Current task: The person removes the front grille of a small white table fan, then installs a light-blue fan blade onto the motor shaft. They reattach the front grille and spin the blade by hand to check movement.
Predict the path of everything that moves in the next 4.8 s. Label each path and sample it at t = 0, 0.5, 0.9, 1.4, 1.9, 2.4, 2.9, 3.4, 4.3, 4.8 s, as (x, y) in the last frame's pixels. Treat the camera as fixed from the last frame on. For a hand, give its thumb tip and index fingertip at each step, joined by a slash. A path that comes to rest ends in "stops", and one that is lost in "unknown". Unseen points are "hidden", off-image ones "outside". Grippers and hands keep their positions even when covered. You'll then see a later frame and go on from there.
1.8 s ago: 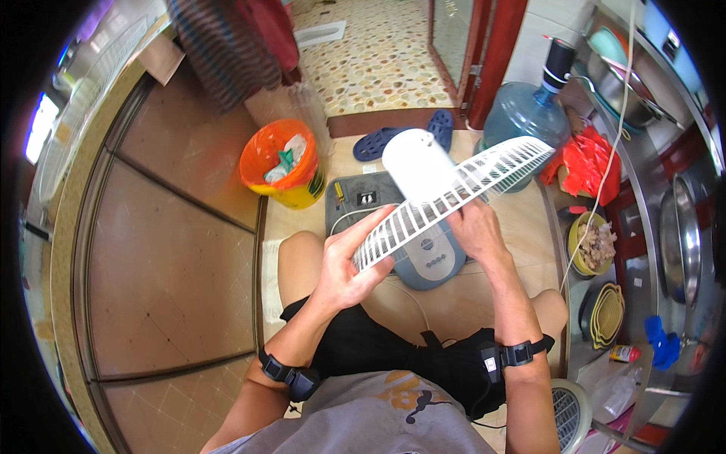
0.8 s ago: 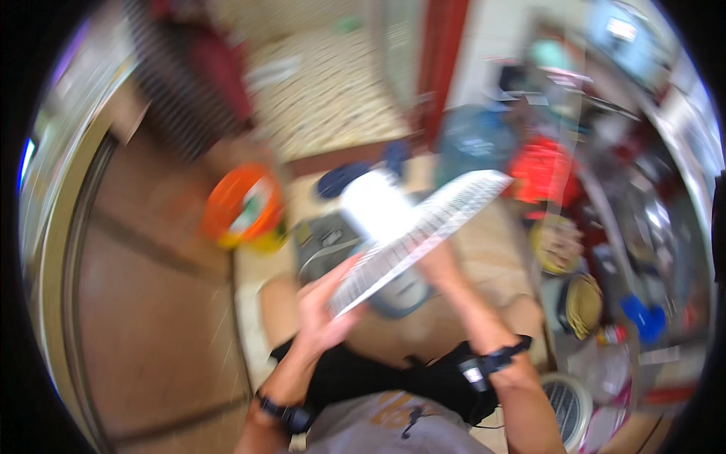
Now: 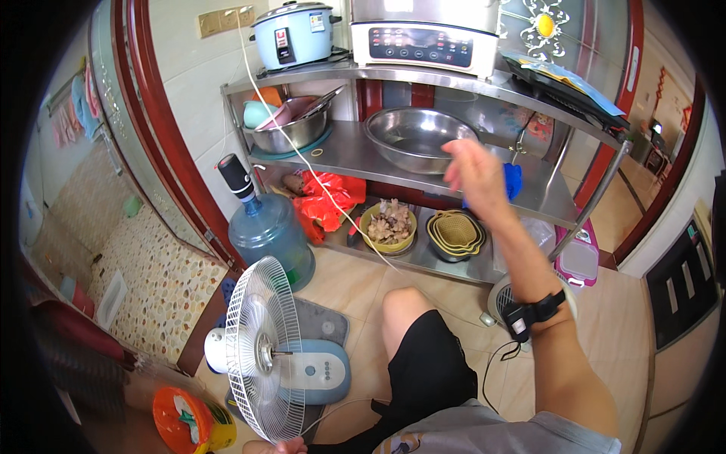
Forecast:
light-blue fan blade: (567, 83) (567, 83) (567, 83) (567, 83) (575, 79) (608, 20) (356, 180) (303, 343) (310, 357) (303, 355)
blue cloth: (510, 182) (510, 182) (495, 190) stops
left hand: outside/(276, 441) (315, 450)/(307, 428) (347, 423)/(337, 407) (356, 395)/(346, 383) (354, 402)/(347, 393) (356, 403)/(348, 392) (361, 386)/(350, 373) (363, 361)/(355, 350) (339, 377)/(332, 358) (317, 377)/(310, 364)
right hand: (455, 147)/(443, 160) (516, 149)/(505, 157) (506, 178)/(515, 177) (553, 138)/(557, 129) (618, 88)/(610, 97) (660, 78)/(652, 59) (547, 183)/(536, 169) (409, 319)/(403, 313) (329, 343)/(316, 329) (335, 348)/(311, 335)

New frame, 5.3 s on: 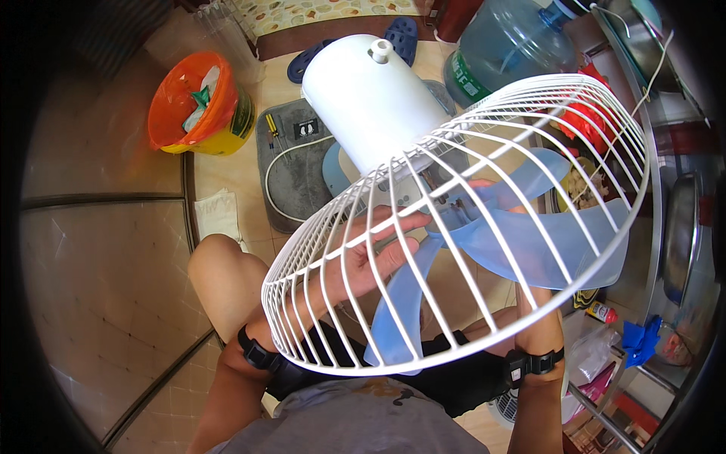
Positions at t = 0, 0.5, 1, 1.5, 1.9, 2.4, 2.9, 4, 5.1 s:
light-blue fan blade: (459, 221) (456, 225) (447, 236) (450, 233) (450, 234) (451, 245) (470, 249) (484, 233) (457, 230)
left hand: (415, 249)/(424, 223) (409, 253)/(419, 223) (434, 268)/(425, 220) (436, 273)/(418, 204) (438, 268)/(419, 195) (439, 283)/(429, 194) (442, 286)/(440, 203) (426, 243)/(423, 208) (104, 285)/(135, 244)
right hand: (479, 207)/(467, 182) (474, 231)/(467, 187) (458, 248)/(462, 206) (455, 261)/(454, 220) (483, 252)/(476, 235) (483, 256)/(470, 205) (497, 272)/(482, 197) (485, 252)/(502, 199) (441, 237)/(479, 189)

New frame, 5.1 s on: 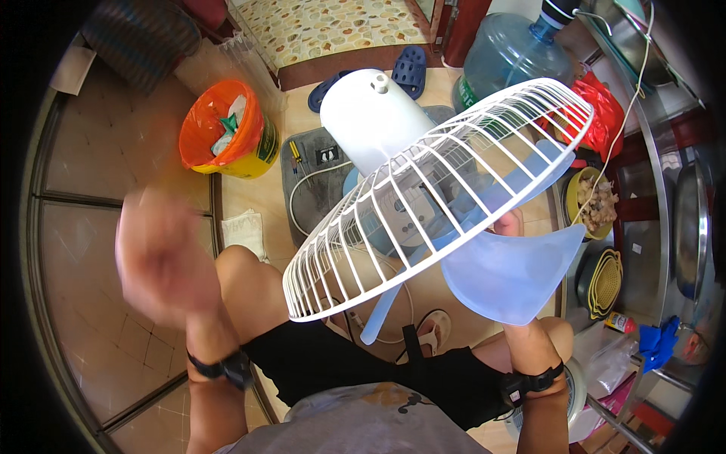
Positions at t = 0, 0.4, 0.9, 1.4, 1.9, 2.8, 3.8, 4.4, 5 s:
white table fan: (406, 165) (407, 164) (412, 169) (418, 181) (413, 174) (418, 172) (415, 165) stops
light-blue fan blade: (456, 233) (456, 228) (453, 220) (451, 221) (456, 212) (458, 219) (458, 226) (457, 233) (461, 228)
left hand: (151, 251)/(181, 226) (346, 91)/(340, 79) (374, 92)/(361, 76) (376, 103)/(360, 81) (363, 101)/(351, 77) (363, 95)/(357, 85) (348, 95)/(350, 89) (354, 93)/(356, 86) (354, 93)/(356, 86)
right hand: (447, 245)/(480, 199) (440, 248)/(473, 204) (443, 244)/(475, 203) (448, 235)/(469, 197) (427, 246)/(457, 204) (420, 246)/(464, 188) (456, 243)/(461, 206) (475, 228)/(456, 211) (475, 219)/(447, 216)

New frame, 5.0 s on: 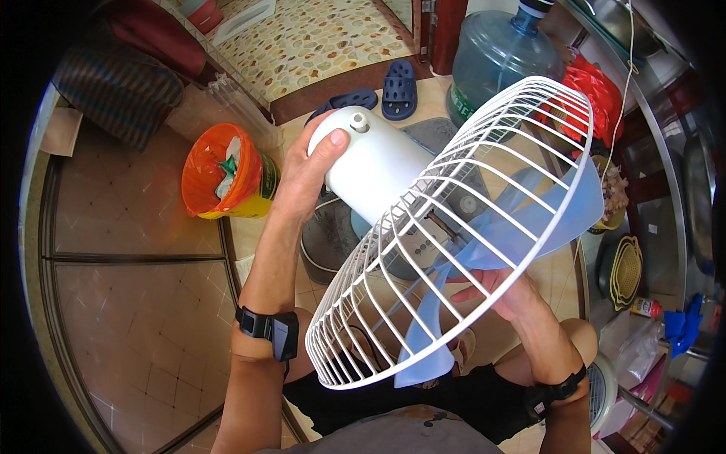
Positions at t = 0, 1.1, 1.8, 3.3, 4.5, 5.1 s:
light-blue fan blade: (471, 250) (466, 243) (464, 244) (458, 242) (444, 233) (452, 227)
left hand: (340, 131)/(344, 119) (342, 129)/(343, 117) (342, 127)/(346, 115) (352, 132)/(347, 115) (360, 139)/(350, 117) (344, 134)/(344, 117)
right hand: (483, 239)/(455, 239) (455, 275)/(469, 218) (439, 279)/(475, 211) (440, 260)/(458, 209) (444, 243)/(447, 206) (419, 253)/(457, 193)

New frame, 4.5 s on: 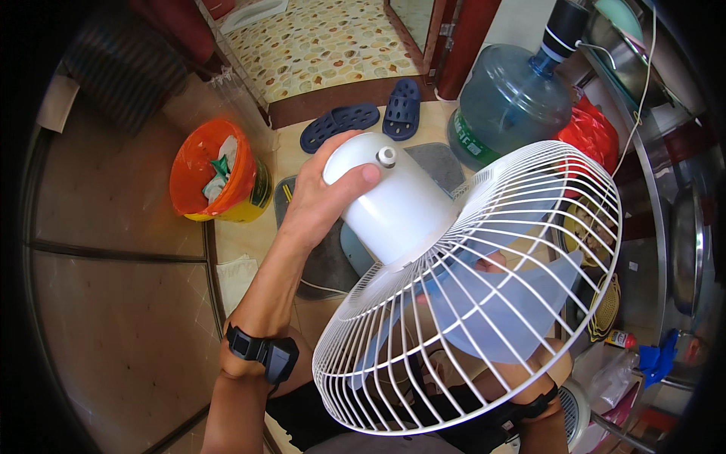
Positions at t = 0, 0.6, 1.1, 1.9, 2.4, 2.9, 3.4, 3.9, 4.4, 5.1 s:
white table fan: (431, 250) (429, 243) (416, 235) (427, 236) (420, 233) (428, 252) (431, 252) (421, 248) stops
small blade nut: hidden hidden hidden (462, 237) (451, 270) hidden hidden hidden (442, 263) (444, 267)
left hand: (377, 169)/(362, 139) (360, 160)/(357, 138) (326, 141)/(328, 121) (341, 150)/(345, 136) (351, 153)/(348, 139) (369, 164)/(359, 142) (372, 164)/(360, 142) (325, 148)/(308, 122) (401, 410)/(407, 404) (392, 304)/(384, 280)
right hand: (449, 283)/(451, 244) (419, 287)/(461, 231) (445, 261)/(441, 254) (467, 244)/(467, 231) (443, 280)/(458, 259) (457, 283)/(473, 264) (473, 270)/(462, 262) (451, 279)/(461, 257) (447, 269)/(449, 255) (440, 268)/(454, 250)

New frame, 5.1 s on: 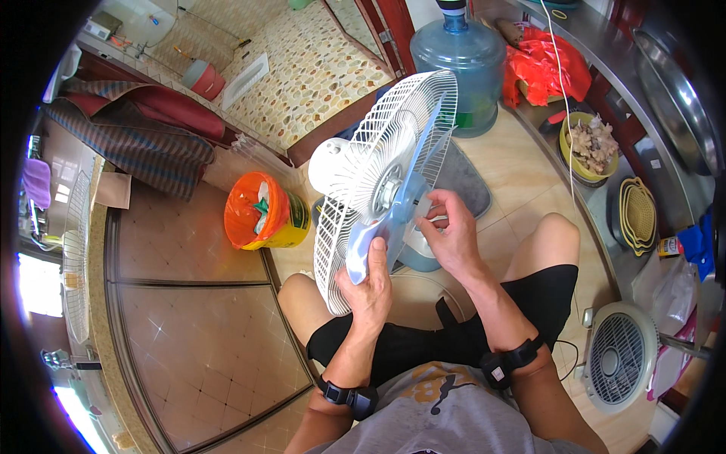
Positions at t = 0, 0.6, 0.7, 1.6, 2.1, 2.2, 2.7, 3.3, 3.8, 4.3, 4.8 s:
left hand: (378, 242)/(372, 229) (388, 246)/(381, 230) (390, 248)/(384, 232) (399, 251)/(389, 234) (397, 250)/(389, 234) (397, 250)/(389, 235) (396, 251)/(388, 236) (393, 250)/(388, 236) (397, 254)/(386, 233) (388, 250)/(383, 235) (380, 250)/(375, 233)
right hand: (417, 212)/(427, 196) (434, 206)/(435, 199) (436, 204)/(438, 195) (443, 207)/(448, 194) (447, 204)/(449, 199) (440, 206)/(440, 195) (444, 203)/(444, 200) (445, 204)/(447, 199) (438, 204)/(440, 199) (436, 200)/(435, 201) (421, 218)/(429, 199)

